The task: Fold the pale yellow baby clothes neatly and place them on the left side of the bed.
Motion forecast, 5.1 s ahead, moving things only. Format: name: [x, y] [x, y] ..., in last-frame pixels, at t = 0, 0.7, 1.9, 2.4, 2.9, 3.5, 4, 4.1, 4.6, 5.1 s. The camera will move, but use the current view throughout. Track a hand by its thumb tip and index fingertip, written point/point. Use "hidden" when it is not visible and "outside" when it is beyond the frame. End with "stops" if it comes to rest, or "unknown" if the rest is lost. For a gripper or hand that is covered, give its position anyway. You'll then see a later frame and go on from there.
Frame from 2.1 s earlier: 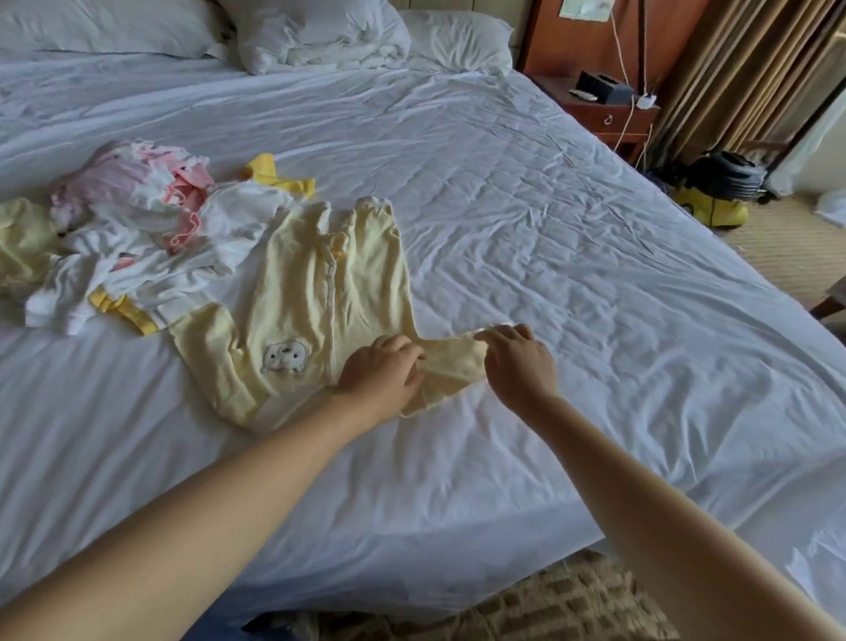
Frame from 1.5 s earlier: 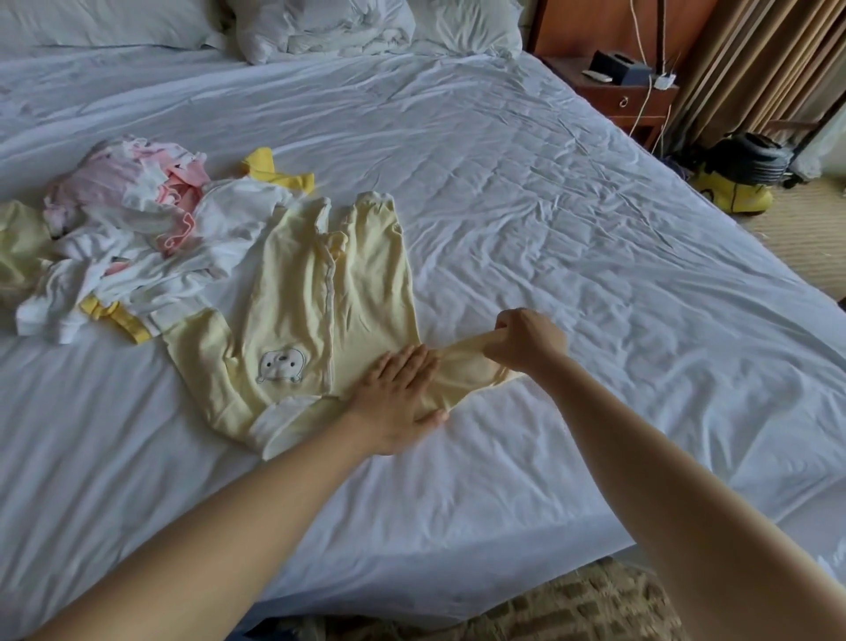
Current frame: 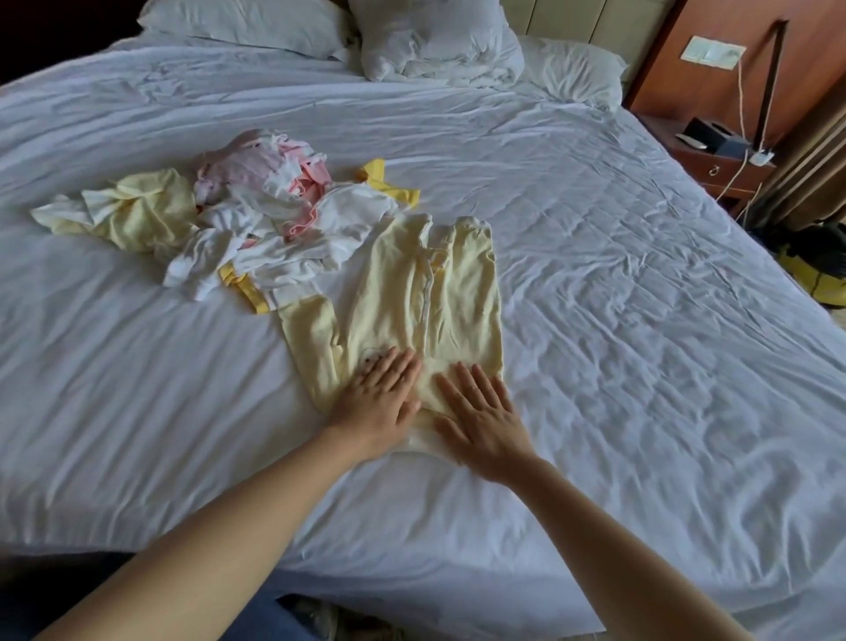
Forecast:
pale yellow baby romper: [423, 330] [417, 330] [405, 342] [416, 341] [431, 336] [430, 343] [429, 335] [426, 346] [418, 403] [417, 404]
left hand: [416, 400]/[415, 358] [338, 443]/[353, 406] [321, 450]/[342, 408] [343, 414]/[361, 377] [367, 386]/[397, 361] [357, 438]/[394, 386] [361, 414]/[399, 398] [357, 427]/[396, 411] [349, 504]/[385, 477] [367, 399]/[360, 401]
right hand: [442, 415]/[440, 372] [328, 339]/[313, 324] [327, 298]/[316, 301] [459, 348]/[452, 345] [468, 398]/[457, 376] [452, 450]/[444, 387] [454, 436]/[441, 394] [452, 448]/[439, 405] [448, 521]/[434, 464] [436, 397]/[427, 385]

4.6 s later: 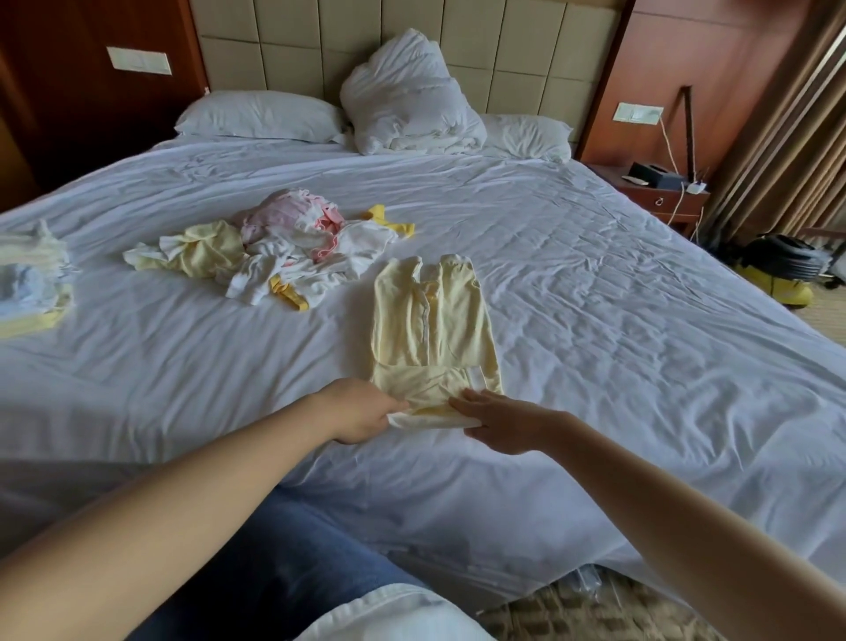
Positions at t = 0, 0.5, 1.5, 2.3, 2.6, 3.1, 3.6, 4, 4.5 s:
pale yellow baby romper: [432, 344] [431, 350] [435, 368] [425, 343] [427, 346] [430, 363] [429, 373] [430, 373] [429, 387]
left hand: [390, 413]/[413, 402] [395, 344]/[389, 351] [391, 272]/[381, 251] [371, 243]/[365, 245] [378, 270]/[365, 265] [374, 313]/[382, 316] [399, 327]/[375, 296] [406, 313]/[377, 297] [441, 298]/[443, 280]
right hand: [463, 427]/[449, 393] [445, 341]/[437, 337] [411, 253]/[414, 244] [405, 236]/[406, 232] [411, 257]/[413, 249] [421, 318]/[407, 321] [403, 318]/[407, 291] [407, 312]/[411, 288] [461, 274]/[454, 267]

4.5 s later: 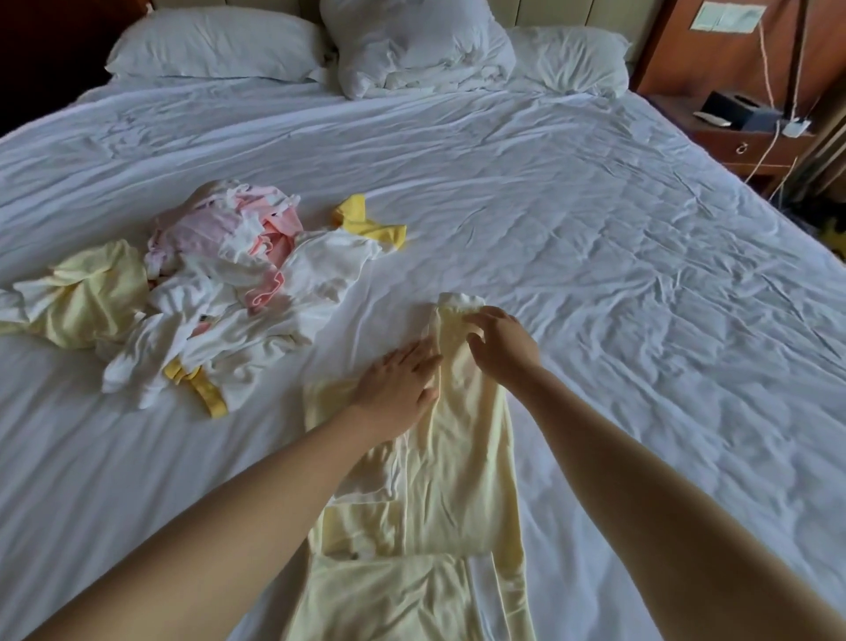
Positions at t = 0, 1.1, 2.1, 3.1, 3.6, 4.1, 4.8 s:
pale yellow baby romper: [416, 522] [413, 512] [411, 541] [406, 573] [401, 581] [414, 523] [415, 441]
left hand: [437, 382]/[441, 345] [430, 363]/[416, 313] [453, 451]/[430, 379] outside/[377, 608] outside [343, 501]/[296, 538] [363, 386]/[354, 369]
right hand: [470, 333]/[461, 316] [489, 340]/[478, 298] [459, 430]/[474, 381] outside/[449, 625] outside [486, 488]/[492, 496] [482, 382]/[478, 392]

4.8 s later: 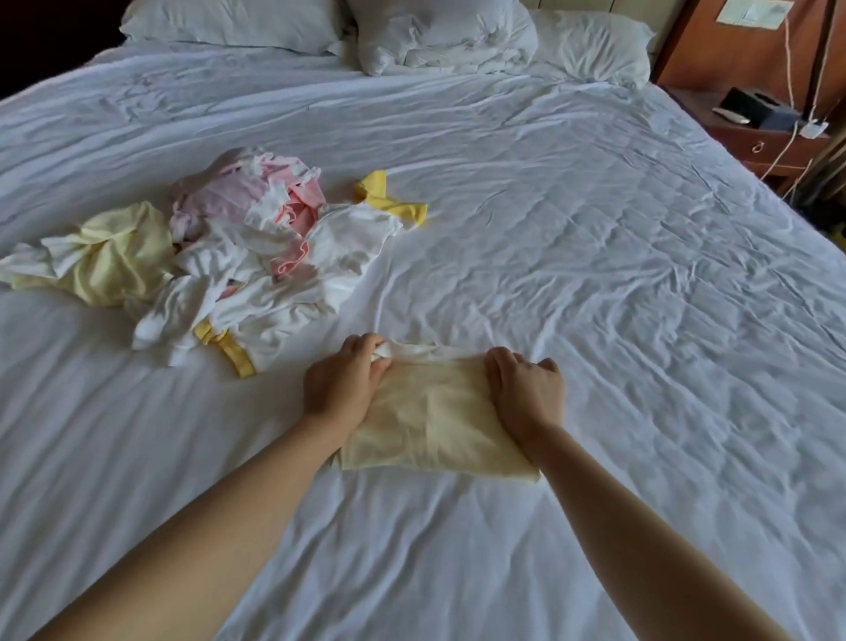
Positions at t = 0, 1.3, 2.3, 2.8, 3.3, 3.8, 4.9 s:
pale yellow baby romper: [434, 412] [437, 421] [429, 418] [409, 419] [55, 472] outside outside
left hand: [386, 356]/[376, 340] [369, 443]/[376, 393] [370, 404]/[353, 376] [308, 390]/[334, 372] outside outside outside
right hand: [501, 358]/[496, 368] [520, 430]/[511, 391] [508, 419]/[516, 382] [490, 407]/[475, 367] [171, 428]/[146, 381] outside [15, 456]/outside

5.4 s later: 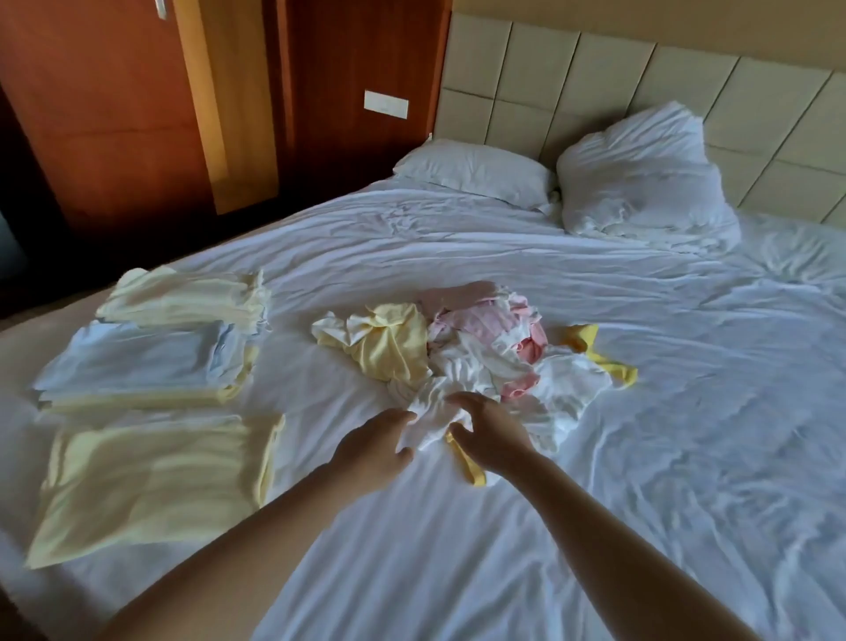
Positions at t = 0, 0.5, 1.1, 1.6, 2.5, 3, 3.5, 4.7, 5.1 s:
pale yellow baby wrap top with white trim: [381, 340] [380, 334] [378, 347] [393, 498] [379, 556] [426, 534] [534, 609] [604, 561] [726, 413]
left hand: [414, 440]/[416, 403] [372, 395]/[384, 376] [372, 380]/[382, 363] [374, 561]/[383, 540] [271, 527]/[287, 515] [348, 423]/[343, 430] [539, 470]/[537, 460] [567, 434]/[563, 452] [708, 284]/[691, 301]
right hand: [455, 422]/[444, 393] [401, 389]/[403, 371] [411, 358]/[410, 375] [416, 567]/[428, 598] [386, 510]/[395, 527] [509, 452]/[502, 436] [696, 552]/[691, 539] [788, 532]/[801, 549] outside

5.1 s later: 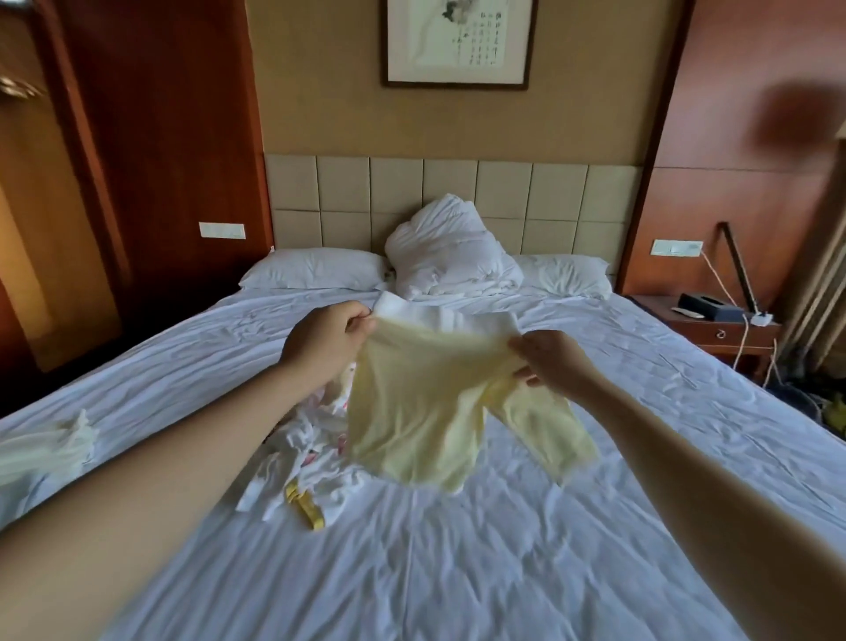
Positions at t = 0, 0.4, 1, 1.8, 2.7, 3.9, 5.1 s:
pale yellow baby wrap top with white trim: [430, 394] [448, 386] [429, 566] [432, 598] [404, 596] [419, 603] [413, 593]
left hand: [371, 320]/[367, 332] [366, 409]/[359, 422] [353, 628]/outside [410, 605]/[397, 569] [293, 596]/[282, 599] [391, 546]/[389, 524] [416, 548]/[417, 515]
right hand: [511, 340]/[513, 362] [511, 407]/[506, 396] [507, 632]/[516, 634] [459, 538]/[438, 507] [353, 518]/[324, 505] [443, 528]/[439, 530] [504, 523]/[496, 500]

